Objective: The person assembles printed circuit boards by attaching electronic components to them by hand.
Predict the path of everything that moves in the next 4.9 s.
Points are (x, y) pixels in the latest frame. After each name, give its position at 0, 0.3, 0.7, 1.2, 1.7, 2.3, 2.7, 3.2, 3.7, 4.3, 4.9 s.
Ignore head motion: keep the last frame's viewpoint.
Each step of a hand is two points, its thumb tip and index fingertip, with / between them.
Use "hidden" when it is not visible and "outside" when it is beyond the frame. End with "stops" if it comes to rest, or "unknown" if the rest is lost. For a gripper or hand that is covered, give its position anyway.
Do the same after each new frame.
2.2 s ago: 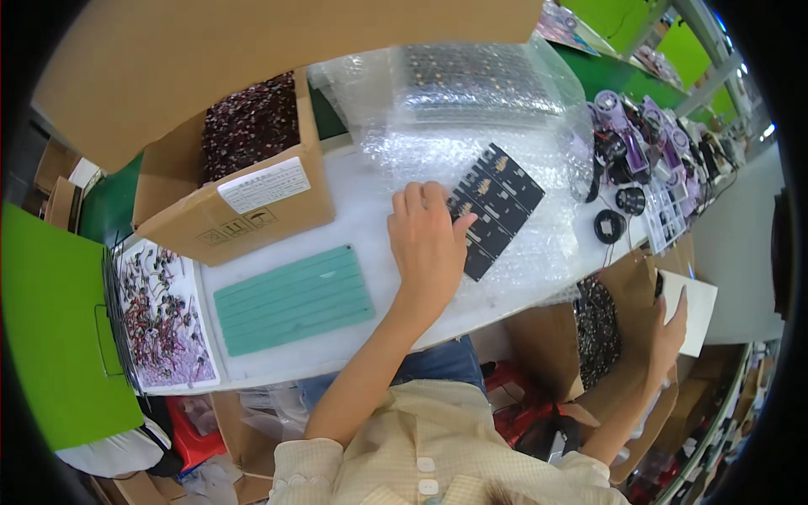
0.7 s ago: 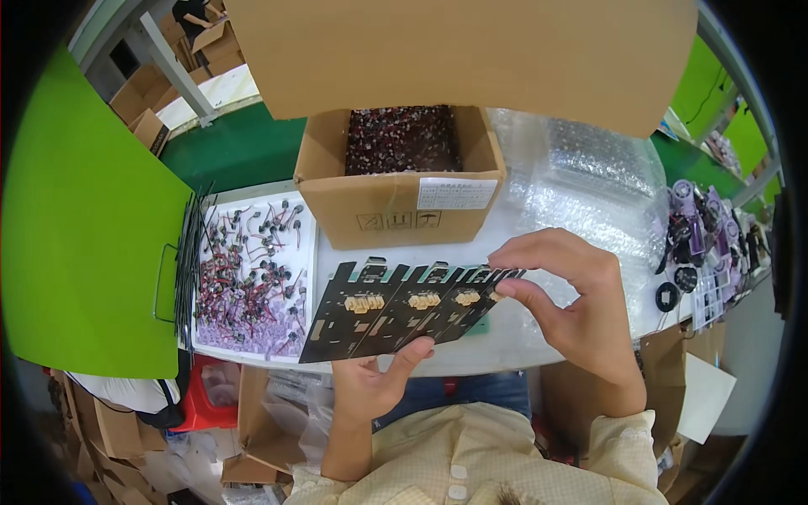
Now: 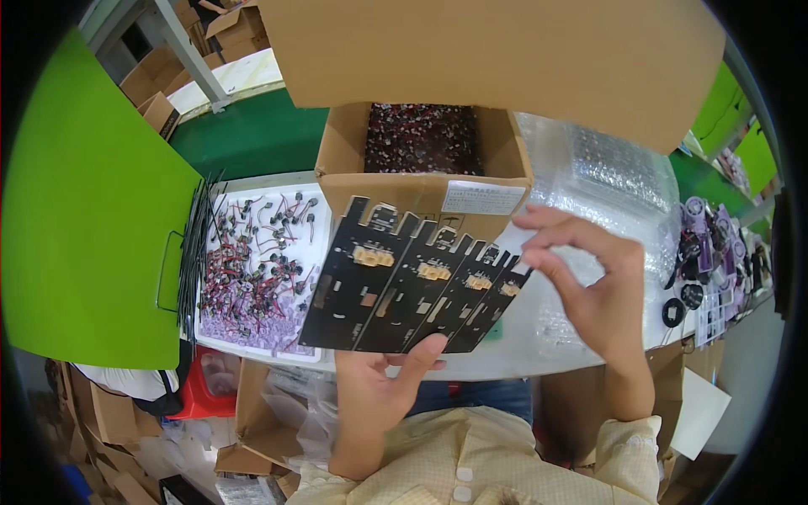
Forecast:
black circuit board panel: (410, 284) (409, 277) (389, 276) (391, 270) (407, 279) (421, 293) (409, 285) (433, 276) (405, 259) (432, 297) (439, 284)
left hand: (442, 339)/(412, 295) (424, 335)/(401, 288) (419, 326)/(396, 285) (415, 321)/(403, 289) (434, 327)/(432, 304) (443, 332)/(441, 317) (435, 331)/(427, 302) (447, 322)/(442, 328) (426, 309)/(422, 304) (446, 335)/(443, 332) (456, 330)/(449, 334)
right hand: (533, 250)/(537, 239) (482, 132)/(477, 101) (469, 261)/(468, 242) (475, 145)/(468, 125) (454, 250)/(450, 235) (474, 265)/(478, 251) (458, 267)/(456, 249) (462, 244)/(469, 232) (465, 167)/(464, 155) (425, 239)/(414, 223) (455, 215)/(454, 207)

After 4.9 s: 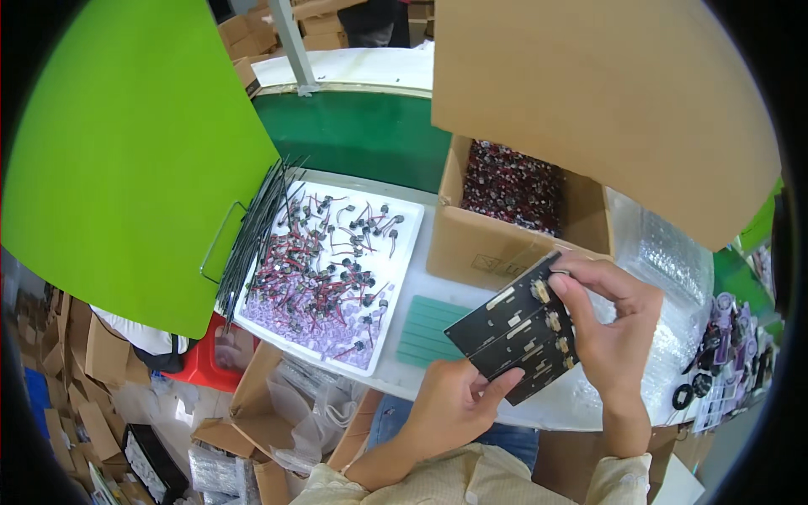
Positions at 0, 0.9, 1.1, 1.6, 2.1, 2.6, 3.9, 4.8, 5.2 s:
black circuit board panel: (520, 332) (526, 392) (532, 342) (549, 388) (598, 430) (575, 418) (562, 401) (672, 458) hidden
left hand: (517, 375)/(506, 377) (517, 408)/(503, 401) (514, 354)/(492, 350) (536, 382)/(525, 380) (579, 427)/(583, 417) (574, 402)/(566, 402) (555, 395)/(556, 383) (603, 411)/(605, 401) (610, 359)/(609, 344)
right hand: (560, 278)/(559, 270) (539, 375)/(531, 350) (552, 331)/(555, 317) (706, 364)/(710, 356) (620, 435)/(627, 393) (611, 404)/(613, 372) (569, 414)/(588, 383) (663, 469)/(659, 465) (690, 418)/(708, 402)

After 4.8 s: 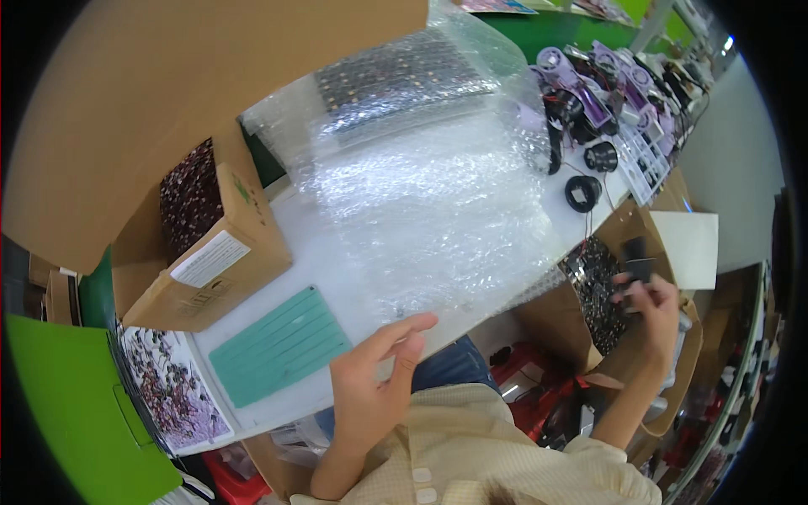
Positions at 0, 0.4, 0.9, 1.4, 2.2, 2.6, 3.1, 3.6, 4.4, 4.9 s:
bubble-wrapped pack of circuit boards: (398, 78) (398, 78) (403, 78) (428, 48) (471, 3) (496, 63) (462, 53) (494, 69) (413, 123) (434, 138)
empty clear bubble wrap: (429, 208) (429, 208) (441, 193) (419, 162) (365, 125) (365, 125) (373, 132) (393, 147) (508, 183) (508, 183)
left hand: (424, 335)/(427, 315) (368, 282)/(361, 261) (388, 218)/(380, 202) (364, 205)/(315, 175) (510, 32)/(385, 17) (406, 35)/(392, 40) (314, 34)/(332, 48) (378, 22)/(388, 49) (332, 146)/(285, 145) (400, 174)/(316, 148)
right hand: (632, 289)/(624, 284) (620, 208)/(632, 174) (412, 107)/(388, 68) outside (533, 2)/outside (544, 100)/(567, 90) (538, 96)/(547, 75) (552, 134)/(539, 100) (409, 89)/(386, 53) (424, 63)/(419, 64)

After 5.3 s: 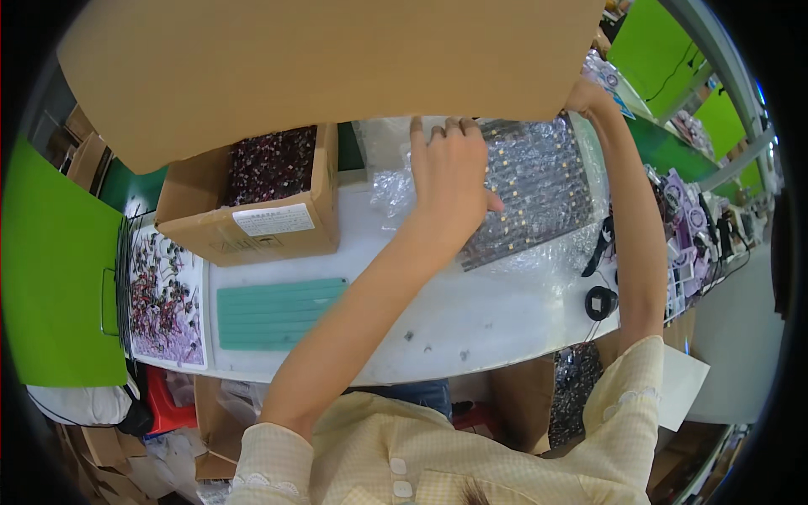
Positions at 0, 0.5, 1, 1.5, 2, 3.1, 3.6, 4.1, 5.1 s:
bubble-wrapped pack of circuit boards: (520, 189) (520, 192) (518, 196) (519, 195) (516, 195) (472, 289) (468, 306) stops
black circuit board panel: hidden (500, 118) (483, 126) (498, 115) (496, 119) (506, 147) (690, 320) (250, 269) (277, 256)
black circuit board panel: hidden hidden hidden hidden hidden (582, 158) (708, 379) (303, 290) (319, 272)
left hand: (498, 202)/(463, 135) (487, 194)/(432, 148) (479, 226)/(445, 163) (485, 175)/(442, 144) (487, 205)/(454, 128) (469, 367)/(479, 297) (293, 366)/(284, 332) (279, 365)/(257, 336) (282, 365)/(267, 338)
right hand: (528, 95)/(520, 77) (529, 107)/(523, 97) (544, 108)/(533, 100) (533, 106)/(526, 100) (532, 108)/(523, 102) (610, 152)/(610, 126) (724, 386)/(734, 365) (331, 303)/(324, 271) (328, 263)/(323, 228)

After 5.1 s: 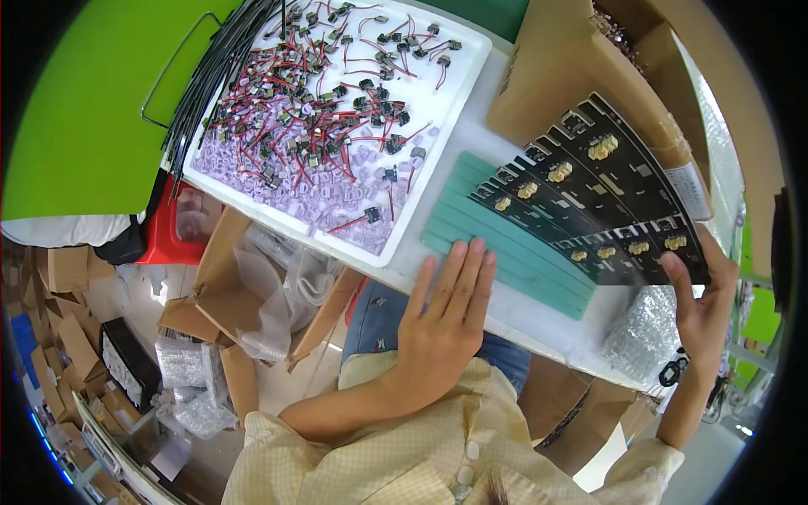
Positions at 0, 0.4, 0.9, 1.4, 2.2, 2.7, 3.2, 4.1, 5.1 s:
black circuit board panel: (568, 177) (536, 215) (446, 308) (517, 251) (658, 332) (586, 248) (576, 215) (571, 204) (481, 312)
black circuit board panel: (631, 246) (607, 257) (546, 335) (579, 298) (714, 168) (628, 272) (626, 262) (626, 255) (562, 334)
left hand: (475, 297)/(485, 258) (476, 303)/(479, 254) (448, 311)/(449, 253) (464, 282)/(455, 237) (654, 298)/(641, 244) (582, 252)/(594, 220) (615, 229)/(619, 191) (599, 200)/(602, 168) (478, 371)/(501, 352)
right hand: (664, 259)/(677, 228) (632, 299)/(635, 228) (508, 374)/(503, 348) (619, 345)/(614, 310) (712, 348)/(722, 274) (623, 304)/(640, 243) (630, 268)/(638, 244) (627, 261)/(639, 226) (544, 376)/(543, 347)

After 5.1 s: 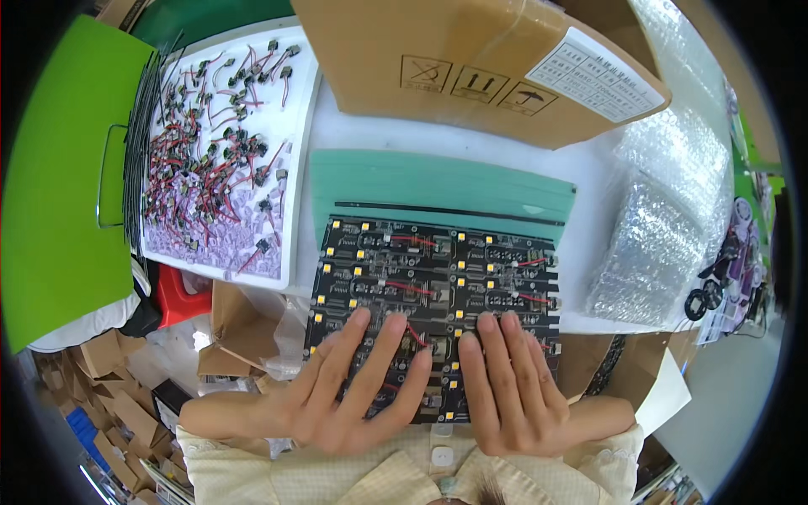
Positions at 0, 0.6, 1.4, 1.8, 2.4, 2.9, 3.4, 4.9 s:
black circuit board panel: (383, 309) (377, 284) (415, 256) (301, 283) (137, 299) (315, 320) (393, 308) (401, 323)
black circuit board panel: (505, 309) (519, 324) (574, 223) stops
thin black board edge strip: (398, 207) (410, 179) (518, 20) (519, 9) (129, 116) hidden hidden hidden
left hand: (395, 370)/(413, 348) (370, 354)/(392, 321) (271, 251)/(299, 217) (221, 325)/(218, 299) (120, 386)/(121, 338) (241, 329)/(247, 277) (297, 335)/(290, 292) (360, 324)/(335, 274)
right hand: (488, 363)/(481, 330) (554, 362)/(521, 320) (582, 273)/(583, 239) (532, 191)/(526, 174) (74, 161)/(118, 173) (490, 250)/(471, 192) (566, 238)/(576, 214) (580, 249)/(583, 227)

